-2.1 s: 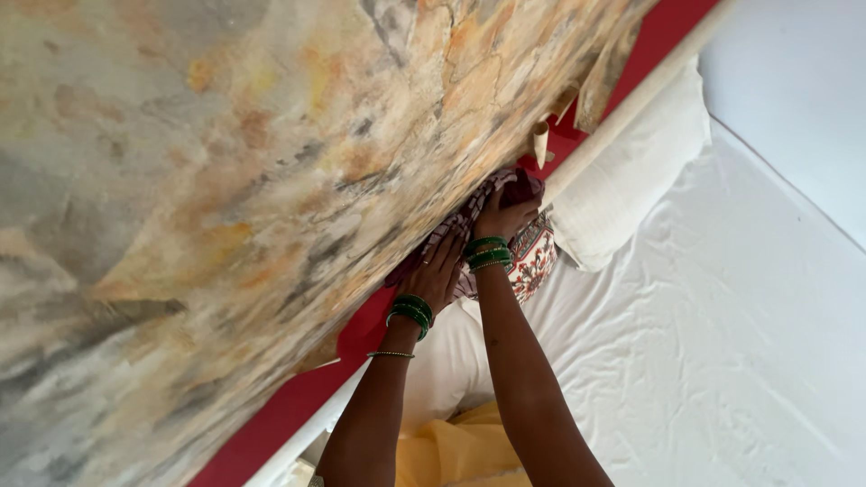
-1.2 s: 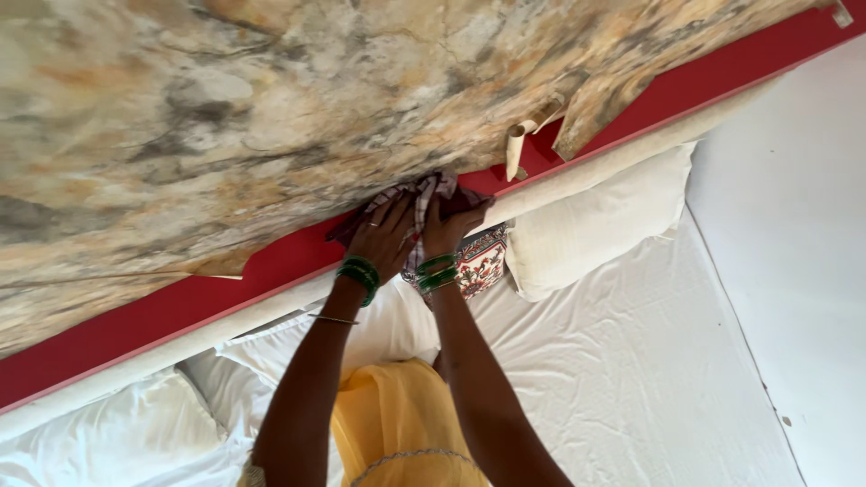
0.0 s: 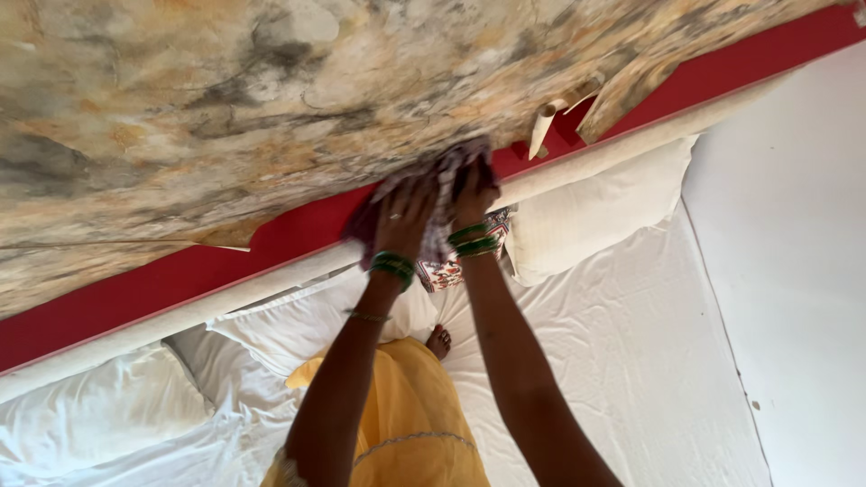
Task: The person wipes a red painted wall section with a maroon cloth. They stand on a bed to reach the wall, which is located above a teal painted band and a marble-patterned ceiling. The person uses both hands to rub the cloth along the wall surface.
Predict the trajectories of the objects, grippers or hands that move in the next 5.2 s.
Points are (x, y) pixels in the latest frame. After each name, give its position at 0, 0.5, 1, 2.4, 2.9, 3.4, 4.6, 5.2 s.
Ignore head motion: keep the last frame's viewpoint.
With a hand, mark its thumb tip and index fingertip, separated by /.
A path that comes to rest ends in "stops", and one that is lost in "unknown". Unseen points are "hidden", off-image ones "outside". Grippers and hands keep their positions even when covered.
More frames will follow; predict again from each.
maroon striped cloth: (433, 196) (409, 198) (363, 216) (487, 169) (486, 170) (487, 170) (565, 177) (608, 160)
left hand: (415, 224)/(433, 187) (389, 243)/(405, 195) (357, 246)/(366, 213) (473, 195)/(504, 163) (465, 205)/(506, 162) (465, 197)/(505, 163) (568, 162)/(577, 146) (611, 184)/(616, 164)
right hand: (473, 166)/(487, 169) (470, 180)/(483, 184) (398, 200)/(401, 199) (526, 146)/(544, 162) (521, 151)/(544, 169) (524, 148)/(548, 168) (604, 117)/(612, 134) (639, 153)/(632, 147)

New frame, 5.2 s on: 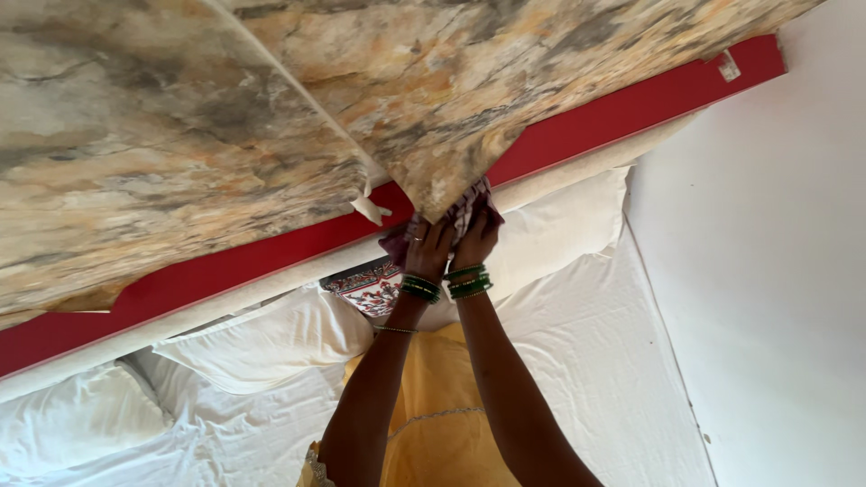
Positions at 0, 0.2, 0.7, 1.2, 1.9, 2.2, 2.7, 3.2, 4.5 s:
maroon striped cloth: (453, 221) (496, 208) (447, 180) (485, 174) (484, 176) (536, 153) (552, 138) (551, 144) (736, 57)
left hand: (451, 247)/(453, 227) (486, 237)/(493, 221) (420, 216)/(411, 192) (478, 199)/(464, 170) (468, 202)/(466, 173) (484, 198)/(518, 162) (510, 195)/(524, 156) (516, 193)/(524, 159) (693, 110)/(719, 75)
right hand: (488, 212)/(487, 204) (548, 217)/(551, 208) (427, 192)/(461, 173) (500, 171)/(527, 139) (502, 173)/(523, 149) (555, 141)/(592, 114) (549, 150)/(600, 112) (565, 150)/(603, 114) (727, 71)/(784, 36)

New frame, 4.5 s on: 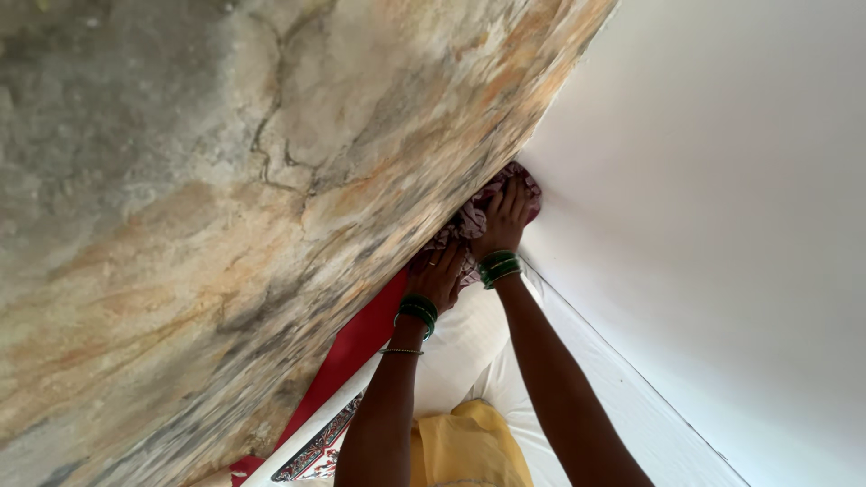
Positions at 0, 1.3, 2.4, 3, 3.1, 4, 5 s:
maroon striped cloth: (472, 221) (476, 229) (474, 224) (476, 222) (472, 224) (417, 295) (373, 346)
left hand: (460, 276)/(463, 244) (459, 279)/(459, 247) (455, 277)/(458, 250) (460, 275)/(462, 239) (459, 277)/(459, 241) (404, 341)/(390, 314) (399, 366)/(370, 354)
right hand: (476, 229)/(502, 190) (490, 233)/(506, 187) (475, 242)/(493, 195) (489, 218)/(511, 179) (490, 222)/(509, 179) (434, 276)/(442, 241) (376, 371)/(363, 334)

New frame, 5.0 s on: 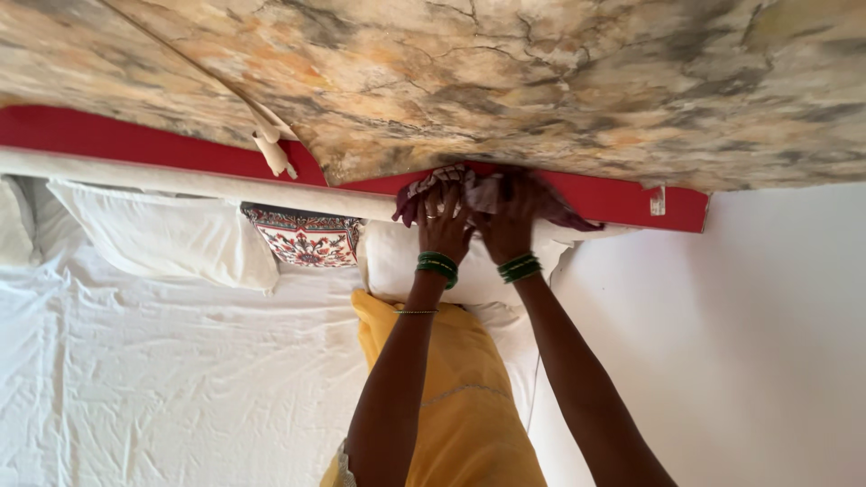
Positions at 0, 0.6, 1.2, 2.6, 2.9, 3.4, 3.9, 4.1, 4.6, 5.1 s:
maroon striped cloth: (480, 193) (509, 215) (604, 234) (423, 208) (402, 217) (402, 210) (303, 188) (359, 194) (308, 192) (332, 188)
left hand: (468, 228)/(461, 197) (484, 230)/(493, 215) (554, 232)/(567, 214) (430, 210)/(424, 193) (392, 225)/(377, 210) (383, 218)/(376, 202) (242, 191)/(265, 177) (291, 179)/(324, 170) (203, 192)/(238, 190) (265, 191)/(291, 174)
right hand: (470, 211)/(501, 176) (540, 222)/(559, 202) (629, 206)/(641, 199) (459, 204)/(460, 195) (436, 209)/(433, 197) (450, 202)/(437, 189) (387, 176)/(375, 180) (435, 165)/(412, 170) (394, 182)/(371, 168) (396, 185)/(376, 171)

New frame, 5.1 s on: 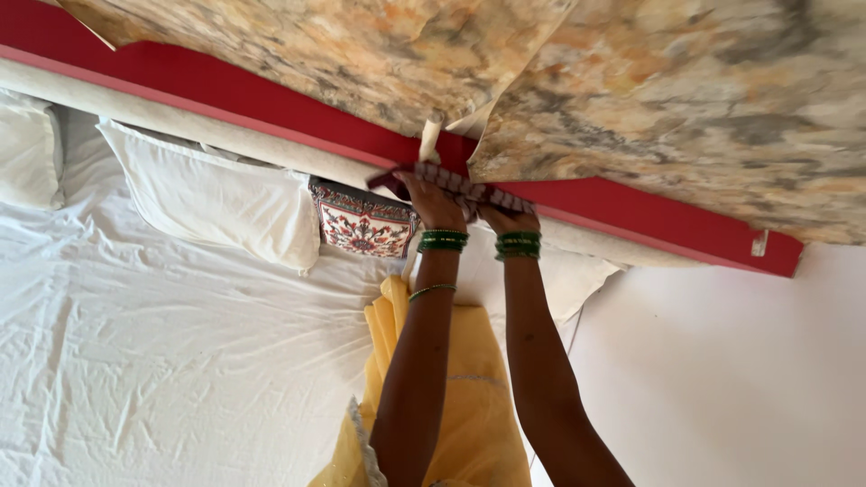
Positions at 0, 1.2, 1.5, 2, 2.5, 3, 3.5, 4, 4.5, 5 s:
maroon striped cloth: (457, 187) (300, 145) (319, 149) (274, 110) (241, 90) (260, 106) (189, 87) (74, 47) (89, 52) (97, 50)
left hand: (399, 179)/(414, 166) (238, 105)/(267, 103) (277, 109)/(286, 111) (238, 105)/(241, 115) (220, 78)/(206, 60) (248, 97)/(220, 80) (166, 70)/(123, 55) (50, 33)/(1, 7) (67, 35)/(21, 10) (83, 39)/(40, 17)
right hand: (520, 193)/(503, 177) (363, 140)/(356, 140) (381, 146)/(362, 134) (290, 130)/(301, 86) (250, 125)/(238, 71) (274, 136)/(262, 95) (213, 121)/(186, 71) (115, 93)/(94, 45) (120, 94)/(107, 45) (124, 104)/(114, 49)

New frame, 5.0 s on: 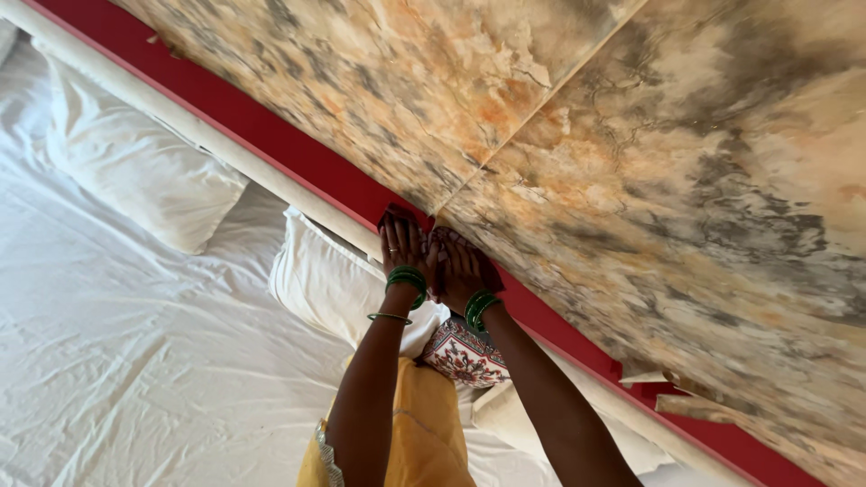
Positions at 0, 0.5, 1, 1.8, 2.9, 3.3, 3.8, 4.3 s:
maroon striped cloth: (436, 249) (435, 250) (405, 243) (388, 237) (341, 194) (323, 178) (262, 147) (346, 200)
left hand: (438, 245)/(408, 218) (436, 245)/(408, 218) (398, 235)/(381, 199) (376, 240)/(380, 214) (329, 197)/(327, 174) (307, 188)/(308, 147) (247, 149)/(251, 130) (340, 202)/(344, 175)
right hand: (434, 286)/(443, 248) (434, 279)/(444, 247) (400, 265)/(426, 236) (379, 251)/(397, 221) (336, 216)/(334, 181) (314, 195)/(326, 164) (244, 158)/(251, 124) (338, 221)/(347, 189)

